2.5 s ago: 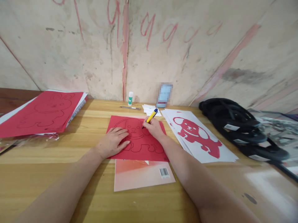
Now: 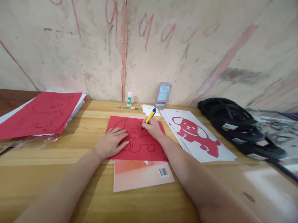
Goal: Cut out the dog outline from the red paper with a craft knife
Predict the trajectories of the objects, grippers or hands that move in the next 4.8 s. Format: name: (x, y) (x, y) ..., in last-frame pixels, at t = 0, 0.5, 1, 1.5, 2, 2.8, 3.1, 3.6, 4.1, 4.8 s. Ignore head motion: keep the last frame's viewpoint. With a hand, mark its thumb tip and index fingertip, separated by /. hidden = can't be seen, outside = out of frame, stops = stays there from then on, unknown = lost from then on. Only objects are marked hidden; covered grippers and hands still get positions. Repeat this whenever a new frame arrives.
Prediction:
yellow and blue craft knife: (149, 118) (149, 118) (149, 118) (149, 118) (149, 118) (154, 114) (157, 119) (154, 123) stops
right hand: (144, 125)/(144, 126) (144, 125)/(144, 126) (144, 125)/(144, 126) (144, 125)/(144, 127) (144, 125)/(144, 127) (145, 119)/(147, 119) (146, 124)/(147, 123) (146, 128)/(146, 130) stops

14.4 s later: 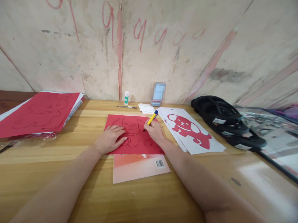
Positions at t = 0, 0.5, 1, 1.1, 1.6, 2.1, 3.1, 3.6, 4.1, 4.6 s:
yellow and blue craft knife: (151, 120) (151, 120) (151, 120) (151, 120) (162, 117) (160, 119) (159, 115) (152, 111) (148, 114) (147, 114)
red paper with dog outline: (134, 135) (134, 135) (134, 135) (134, 135) (134, 136) (135, 137) (134, 142) (133, 141) stops
left hand: (126, 138)/(127, 133) (126, 138)/(128, 133) (126, 138)/(127, 133) (126, 138)/(127, 133) (111, 126)/(106, 121) (114, 127)/(110, 119) (108, 125)/(107, 130) stops
right hand: (146, 126)/(146, 128) (145, 127)/(145, 128) (145, 127)/(144, 128) (145, 127)/(144, 128) (151, 118)/(151, 119) (154, 116)/(153, 115) (147, 114)/(147, 118) (143, 114)/(144, 117) (140, 117)/(140, 119) (139, 117)/(140, 119)

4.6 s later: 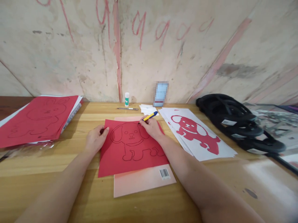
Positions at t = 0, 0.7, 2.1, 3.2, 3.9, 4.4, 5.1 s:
yellow and blue craft knife: (149, 117) (148, 117) (148, 118) (148, 117) (149, 117) (157, 114) (152, 117)
left hand: (108, 128)/(106, 133) (107, 129)/(105, 125) stops
right hand: (141, 121)/(141, 123) (140, 121)/(140, 124) (141, 121)/(141, 124) (142, 121)/(142, 123) (143, 120)/(143, 124) (148, 117)/(148, 118) (143, 120)/(143, 122)

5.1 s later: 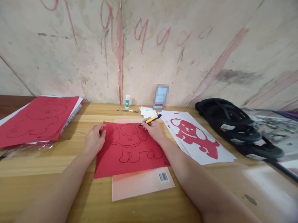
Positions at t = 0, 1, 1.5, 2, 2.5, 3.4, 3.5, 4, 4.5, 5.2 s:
left hand: (104, 130)/(106, 127) (104, 130)/(106, 127) (115, 136)/(118, 135) stops

